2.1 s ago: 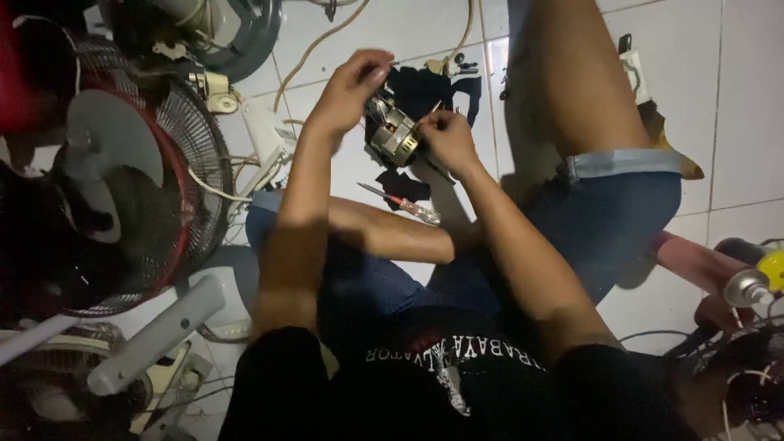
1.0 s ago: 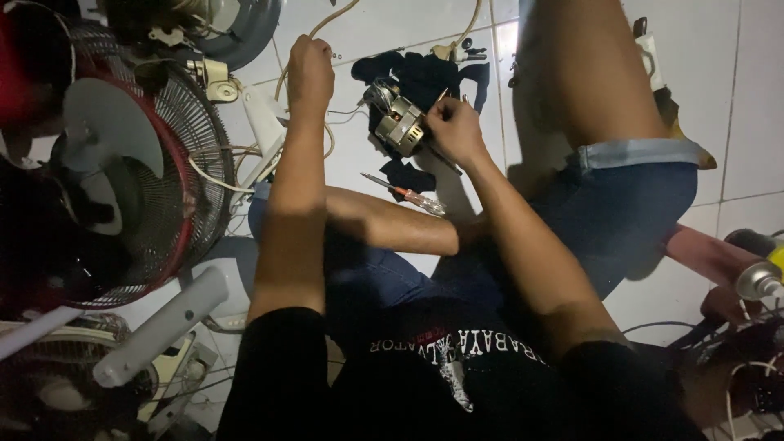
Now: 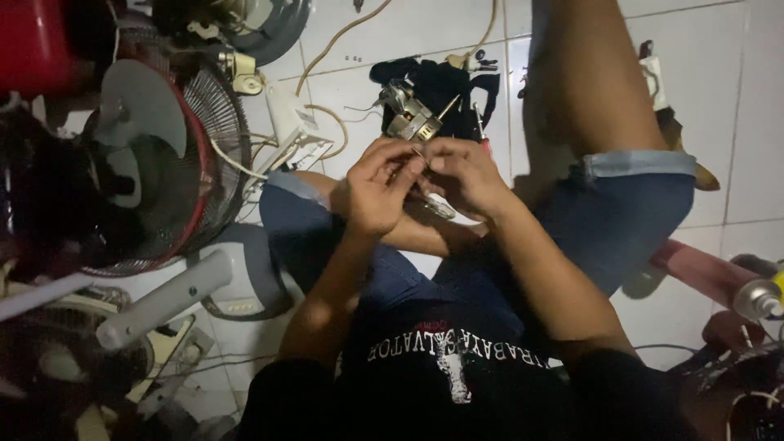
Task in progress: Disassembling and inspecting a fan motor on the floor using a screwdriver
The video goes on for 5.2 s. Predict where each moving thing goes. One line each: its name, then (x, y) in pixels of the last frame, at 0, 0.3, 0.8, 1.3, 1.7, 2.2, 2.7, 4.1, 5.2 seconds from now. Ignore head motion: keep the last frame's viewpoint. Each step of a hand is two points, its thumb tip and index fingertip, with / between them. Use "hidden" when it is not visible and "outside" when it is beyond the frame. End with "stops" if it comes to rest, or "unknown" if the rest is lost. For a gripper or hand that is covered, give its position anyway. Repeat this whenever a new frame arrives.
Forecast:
small metal screw: (425, 158) (423, 194) (426, 205) (427, 204) (427, 204) (426, 210) (415, 195) (406, 56) (406, 56)
left hand: (425, 163)/(421, 149) (420, 196)/(413, 183) (432, 212)/(424, 199) (433, 216)/(428, 204) (435, 219)/(426, 203) (425, 217)/(421, 202) (412, 198)/(409, 190) (386, 154)/(384, 147) (433, 204)/(437, 202)
right hand: (434, 160)/(428, 163) (429, 202)/(417, 202) (440, 210)/(422, 211) (434, 226)/(424, 217) (436, 225)/(426, 216) (436, 226)/(431, 218) (417, 210)/(421, 204) (453, 107)/(462, 101) (494, 161)/(501, 160)

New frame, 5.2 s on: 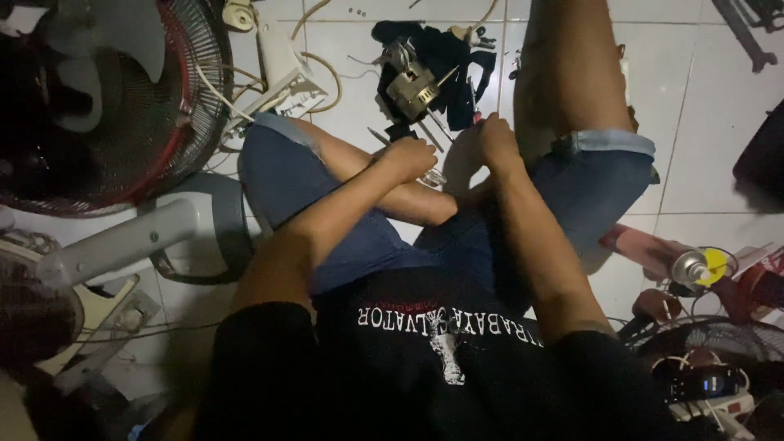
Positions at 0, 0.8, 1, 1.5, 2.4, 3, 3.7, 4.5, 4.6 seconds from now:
metal fan motor: (412, 85) (423, 84) (423, 85) (436, 68) (434, 103) (429, 99) (427, 96) (438, 78) (433, 72)
clear-handled tester screwdriver: (420, 170) (351, 64) (339, 57) (327, 57) (328, 51) (369, 58) (378, 58) (366, 63) (364, 63)
left hand: (418, 164)/(422, 162) (343, 69)/(338, 47) (329, 62)/(324, 40) (315, 63)/(314, 39) (330, 56)/(337, 41) (391, 67)/(382, 52) (402, 71)/(391, 63) (394, 71)/(382, 69) (395, 67)/(385, 75)
right hand: (484, 127)/(490, 128) (421, 110)/(447, 74) (409, 120)/(444, 69) (446, 92)/(461, 56) (452, 82)/(435, 108) (448, 78)/(449, 107) (438, 130)/(452, 88) (448, 107)/(462, 62) (445, 99)/(455, 58)

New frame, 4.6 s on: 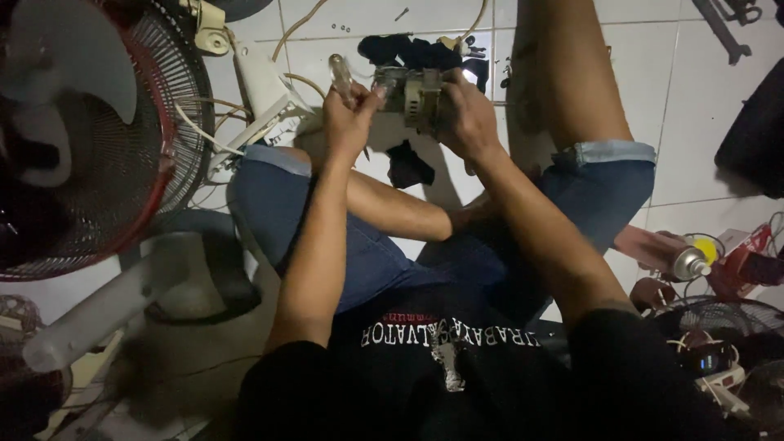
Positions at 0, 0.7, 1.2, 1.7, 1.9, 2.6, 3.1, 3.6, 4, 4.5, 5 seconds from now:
metal fan motor: (419, 98) (412, 97) (410, 107) (411, 112) (411, 112) (411, 112) (411, 112) (411, 112) (410, 105) stops
clear-handled tester screwdriver: (345, 91) (359, 90) (355, 86) (324, 96) (351, 96) (350, 146) (384, 186) (360, 87) (386, 51) (393, 46) (381, 46)
red-handled screwdriver: (468, 152) (468, 152) (468, 152) (468, 152) (468, 152) (468, 152) (468, 152) (468, 152) (456, 132) (454, 120) (452, 98)
small black rag: (409, 165) (409, 165) (409, 165) (409, 165) (397, 159) (405, 144) stops
left hand: (378, 92)/(368, 100) (368, 96)/(369, 90) (370, 103)/(364, 87) (346, 114)/(323, 76) (369, 115)/(363, 92) (380, 136)/(363, 130) (402, 195)/(389, 176) (375, 89)/(374, 82) (398, 61)/(397, 44) (407, 53)/(391, 25) (385, 44)/(396, 41)
right hand: (430, 120)/(440, 83) (432, 108)/(433, 86) (429, 125)/(433, 91) (406, 190)/(408, 157) (408, 167)/(409, 153) (433, 165)/(435, 159) (396, 147)/(393, 151) (453, 130)/(464, 133) (454, 135)/(462, 141) (451, 133)/(463, 138) (423, 136)/(436, 117)

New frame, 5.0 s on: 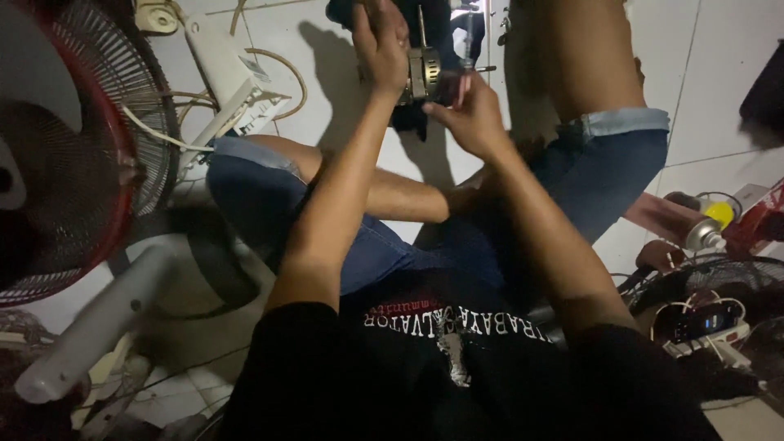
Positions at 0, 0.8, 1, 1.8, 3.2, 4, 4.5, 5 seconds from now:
metal fan motor: (419, 74) (423, 72) (421, 73) (424, 73) (427, 87) (425, 79) (437, 74) (417, 69)
clear-handled tester screwdriver: (376, 10) (369, 16) (372, 16) (381, 26) (382, 27) (368, 20) (330, 6) (320, 6)
red-handled screwdriver: (464, 77) (462, 75) (461, 77) (454, 79) (459, 58) (517, 48) (454, 135) (456, 157)
left hand: (380, 7)/(393, 1) (376, 20)/(389, 17) (380, 19)/(398, 17) (379, 29)/(397, 45) (383, 43)/(402, 46) (367, 33)/(389, 45) (321, 21)/(355, 21) (305, 19)/(344, 20)
right hand: (431, 110)/(445, 87) (426, 103)/(446, 75) (426, 105)/(446, 75) (422, 106)/(439, 79) (430, 107)/(443, 73) (513, 73)/(514, 61) (458, 140)/(466, 141) (426, 98)/(422, 44)

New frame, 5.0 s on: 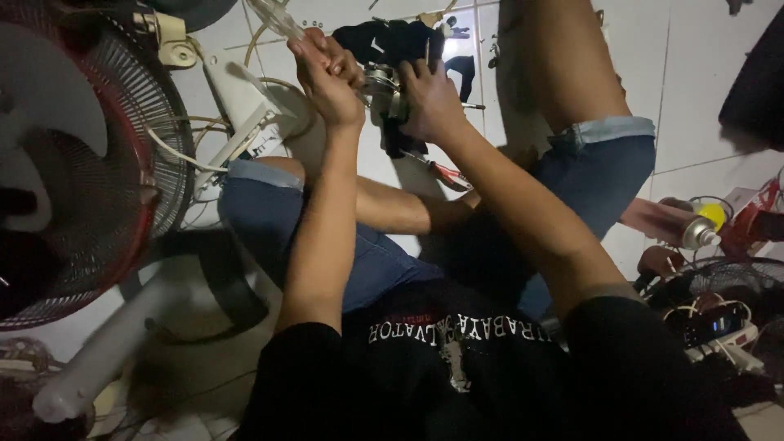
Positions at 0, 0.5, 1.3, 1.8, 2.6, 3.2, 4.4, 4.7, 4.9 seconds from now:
metal fan motor: (398, 92) (407, 34) (384, 79) (409, 89) (427, 93) (425, 97) (436, 94) stops
clear-handled tester screwdriver: (303, 40) (277, 41) (298, 34) (374, 44) (378, 50) (375, 53) (387, 47) stops
red-handled screwdriver: (445, 174) (445, 174) (445, 174) (445, 174) (445, 174) (429, 171) (464, 127) stops
left hand: (290, 53)/(326, 51) (254, 52)/(295, 41) (285, 44)/(322, 38) (373, 52)/(392, 60) (378, 68)/(394, 57) (378, 68)/(391, 53) (389, 53)/(403, 50) (383, 55)/(403, 35) (386, 51)/(403, 54)
right hand: (411, 117)/(403, 67) (420, 76)/(423, 4) (400, 108)/(392, 51) (405, 118)/(403, 56) (421, 117)/(417, 76) (434, 169)/(434, 160) (472, 140)/(465, 115) (480, 117)/(474, 117) (481, 116)/(476, 127)

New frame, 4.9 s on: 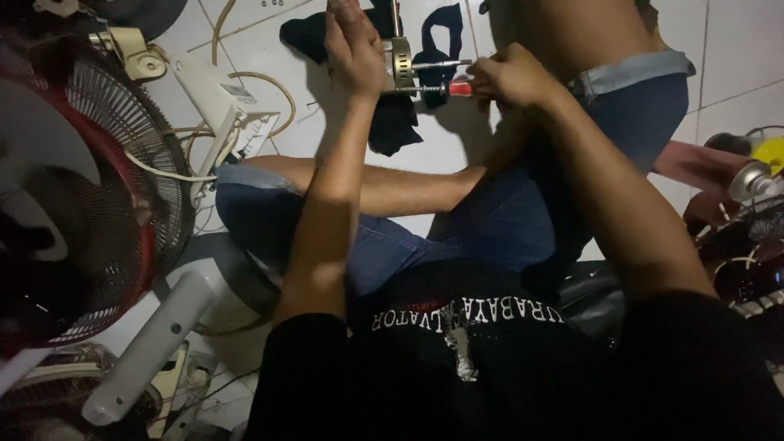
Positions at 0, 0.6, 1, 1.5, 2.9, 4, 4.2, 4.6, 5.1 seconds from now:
metal fan motor: (393, 66) (394, 71) (398, 71) (402, 71) (402, 68) (406, 76) stops
red-handled screwdriver: (456, 88) (455, 93) (457, 99) (456, 96) (464, 97) (459, 99) (460, 111) stops
left hand: (342, 16)/(366, 13) (353, 19)/outside (352, 21)/(376, 8) (356, 21)/(373, 11) (352, 12)/(368, 4) (360, 14)/(379, 11) (350, 10)/(368, 2) (351, 13)/(370, 4) (352, 9)/(370, 9)
right hand: (478, 67)/(477, 80) (479, 102)/(464, 82) (474, 108)/(466, 98) (468, 95)/(466, 99) (488, 78)/(483, 108) (478, 106)/(465, 99) (477, 129)/(468, 111) (472, 120)/(465, 110) (466, 123)/(468, 106)

